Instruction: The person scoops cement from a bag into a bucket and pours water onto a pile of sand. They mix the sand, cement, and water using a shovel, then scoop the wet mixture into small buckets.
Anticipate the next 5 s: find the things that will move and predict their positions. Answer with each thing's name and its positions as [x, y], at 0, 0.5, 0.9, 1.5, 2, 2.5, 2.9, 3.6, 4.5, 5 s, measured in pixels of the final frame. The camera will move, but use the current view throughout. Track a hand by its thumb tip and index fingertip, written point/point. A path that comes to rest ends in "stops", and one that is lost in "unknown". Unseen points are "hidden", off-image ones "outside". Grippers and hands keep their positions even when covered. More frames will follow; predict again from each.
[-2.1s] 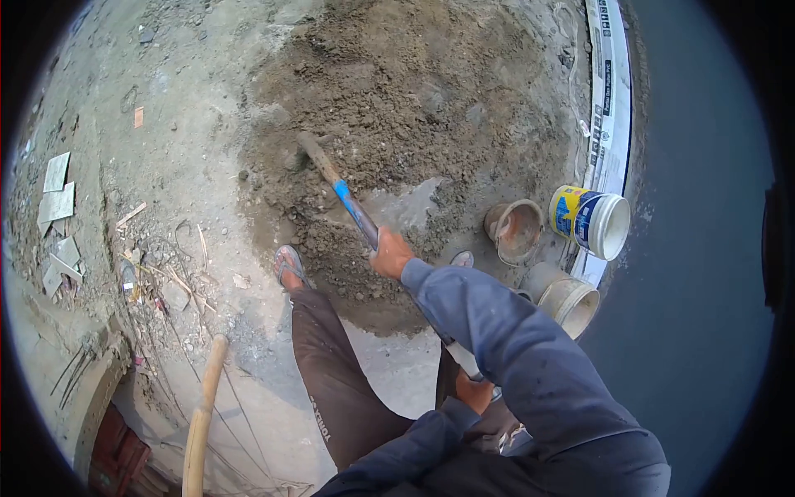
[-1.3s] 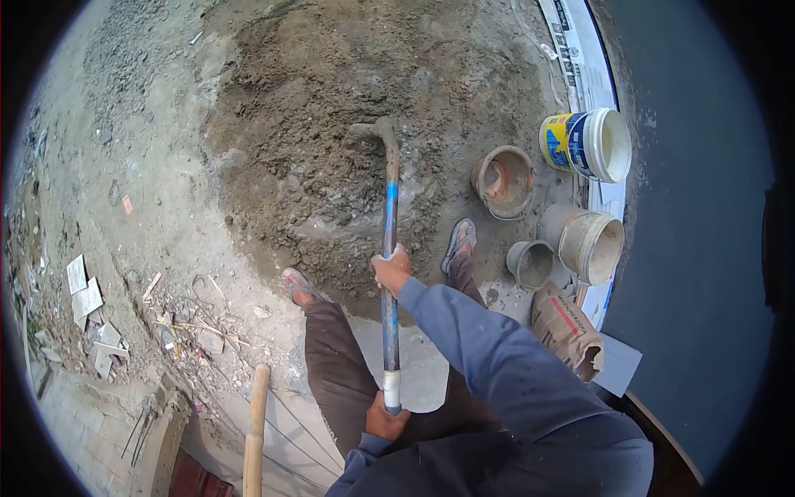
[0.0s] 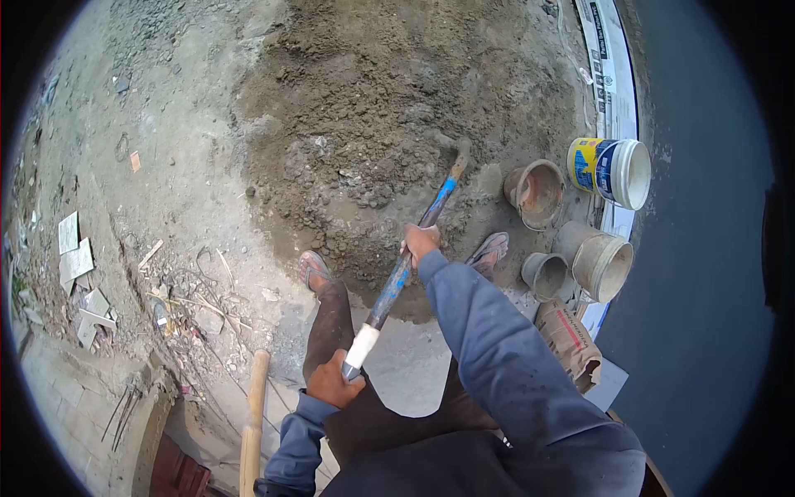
long-handled hoe (shovel) with blue-marked handle: [425, 224] [432, 134] [439, 224] [435, 230] [451, 152] [441, 136] [400, 129] [329, 65] [287, 156] [463, 197]
left hand: [365, 381]/[351, 367] [460, 338]/[443, 330] [504, 401]/[490, 398] [477, 406]/[464, 401] [457, 323]/[445, 316] [459, 326]/[443, 316] [456, 304]/[442, 300] [410, 223]/[396, 220] [454, 268]/[444, 263] [542, 396]/[530, 381]
right hand: [409, 226]/[413, 229] [419, 160]/[428, 156] [436, 257]/[449, 244] [422, 258]/[431, 252] [437, 166]/[443, 167] [425, 157]/[434, 152] [392, 125]/[404, 120] [330, 86]/[347, 72] [303, 171]/[308, 154] [456, 225]/[462, 215]

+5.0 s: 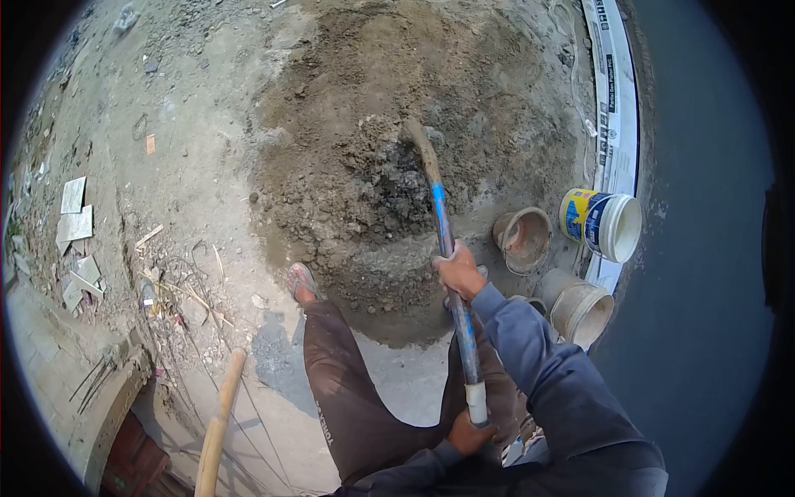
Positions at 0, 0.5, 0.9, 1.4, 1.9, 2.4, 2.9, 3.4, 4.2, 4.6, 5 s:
long-handled hoe (shovel) with blue-marked handle: [445, 236] [408, 257] [399, 263] [392, 174] [475, 242] [408, 269] [415, 230] [475, 111] [463, 200] [469, 187] [472, 192]
left hand: [496, 427]/[487, 412] [376, 429]/[364, 418] [392, 431]/[381, 423] [417, 344]/[407, 341] [428, 414]/[413, 401] [326, 441]/[314, 419] [399, 410]/[387, 403] [450, 233]/[440, 227] [425, 383]/[414, 373] [404, 327]/[394, 322] [410, 330]/[401, 325]
right hand: [435, 261]/[442, 252] [389, 273]/[401, 270] [384, 279]/[393, 276] [383, 190]/[397, 183] [455, 251]/[463, 250] [384, 280]/[394, 280] [398, 250]/[407, 247] [462, 118]/[481, 120] [440, 217]/[449, 215] [448, 195]/[450, 198] [449, 206]/[453, 207]

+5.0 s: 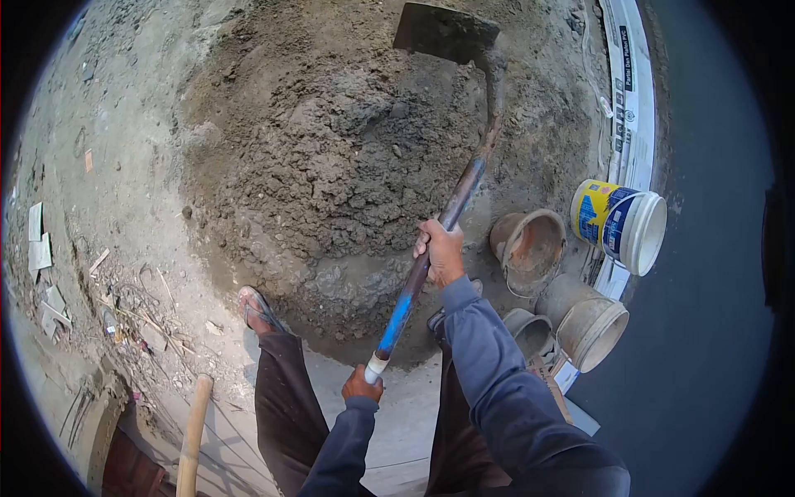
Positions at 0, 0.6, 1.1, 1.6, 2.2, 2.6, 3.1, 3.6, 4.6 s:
long-handled hoe (shovel) with blue-marked handle: [462, 196] [474, 193] [478, 184] [370, 279] [301, 285] [486, 258] [363, 379] [346, 266] [445, 207]
left hand: [379, 379]/[367, 373] [368, 364]/[359, 356] [425, 397]/[410, 385] [441, 485]/[433, 476] [454, 472]/[448, 467] outside/[436, 491] outside outside/[357, 492] [369, 451]/[350, 439]
right hand: [424, 223]/[431, 224] [434, 211]/[439, 213] [455, 196]/[463, 195] [365, 299]/[377, 290] [306, 299]/[321, 279] [458, 264]/[469, 258] [332, 384]/[351, 377] [338, 268]/[357, 261] [426, 208]/[432, 212]

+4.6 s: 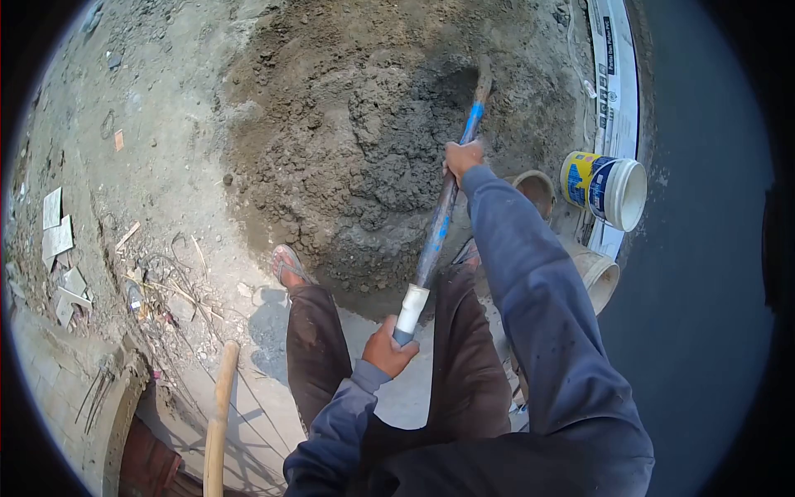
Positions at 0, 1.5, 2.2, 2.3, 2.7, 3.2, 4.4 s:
long-handled hoe (shovel) with blue-marked handle: [462, 149] [425, 266] [341, 253] [308, 225] [354, 232] [224, 177] [455, 261]
left hand: [414, 344]/[398, 336] [416, 466]/[398, 455] [425, 467]/[407, 455] [428, 435]/[411, 422] [505, 398]/[493, 389] [398, 301]/[391, 289] [455, 466]/[442, 448]
right hand: [447, 156]/[450, 159] [407, 273]/[416, 271] [335, 278]/[349, 268] [302, 250]/[314, 238] [354, 248]/[368, 233] [231, 181]/[241, 166] [436, 272]/[444, 268]

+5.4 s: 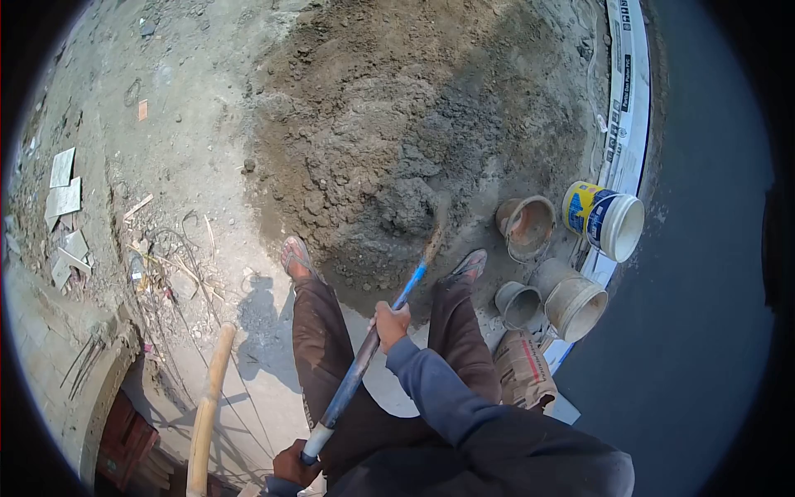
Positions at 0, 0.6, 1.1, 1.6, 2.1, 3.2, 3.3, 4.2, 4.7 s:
long-handled hoe (shovel) with blue-marked handle: [399, 303] [442, 176] [403, 206] [432, 272] [419, 257] [440, 192] [425, 235] [614, 320] [553, 286]
left hand: [322, 462]/[309, 449] [398, 346]/[385, 336] [411, 411]/[392, 402] [401, 463]/[383, 452] [362, 417]/[348, 402] [427, 379]/[409, 368] [422, 414]/[402, 394] [641, 479]/[650, 435] [452, 399]/[449, 372]
right hand: [380, 303]/[390, 304] [431, 177]/[441, 179] [387, 217]/[400, 213] [413, 283]/[424, 280] [403, 254]/[411, 257] [426, 197]/[428, 205] [409, 231]/[410, 239] [562, 285]/[567, 288] [531, 276]/[533, 281]

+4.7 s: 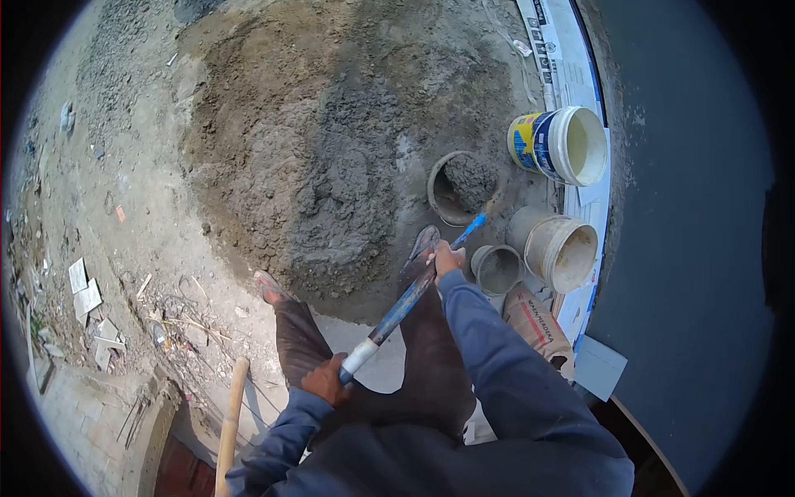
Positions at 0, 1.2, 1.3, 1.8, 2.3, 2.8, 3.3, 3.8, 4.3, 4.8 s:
long-handled hoe (shovel) with blue-marked handle: [455, 246] [295, 307] [297, 321] [301, 223] [275, 254] [343, 253] [506, 238] [437, 261] [402, 187] [246, 256]
left hand: [351, 384]/[343, 358] [249, 437]/[241, 425] [255, 452]/[247, 441] [306, 391]/[295, 380] [273, 407]/[260, 383] [400, 473]/[379, 401] outside/[515, 448] [306, 351]/[303, 338] [336, 366]/[322, 349] [247, 400]/[224, 372]
right hand: [438, 242]/[444, 246] [285, 306]/[296, 307] [282, 321]/[294, 322] [301, 226]/[313, 224] [296, 251]/[299, 257] [353, 238]/[360, 238] [492, 224]/[500, 232] [415, 257]/[425, 260] [400, 182]/[409, 184] [270, 243]/[273, 244]

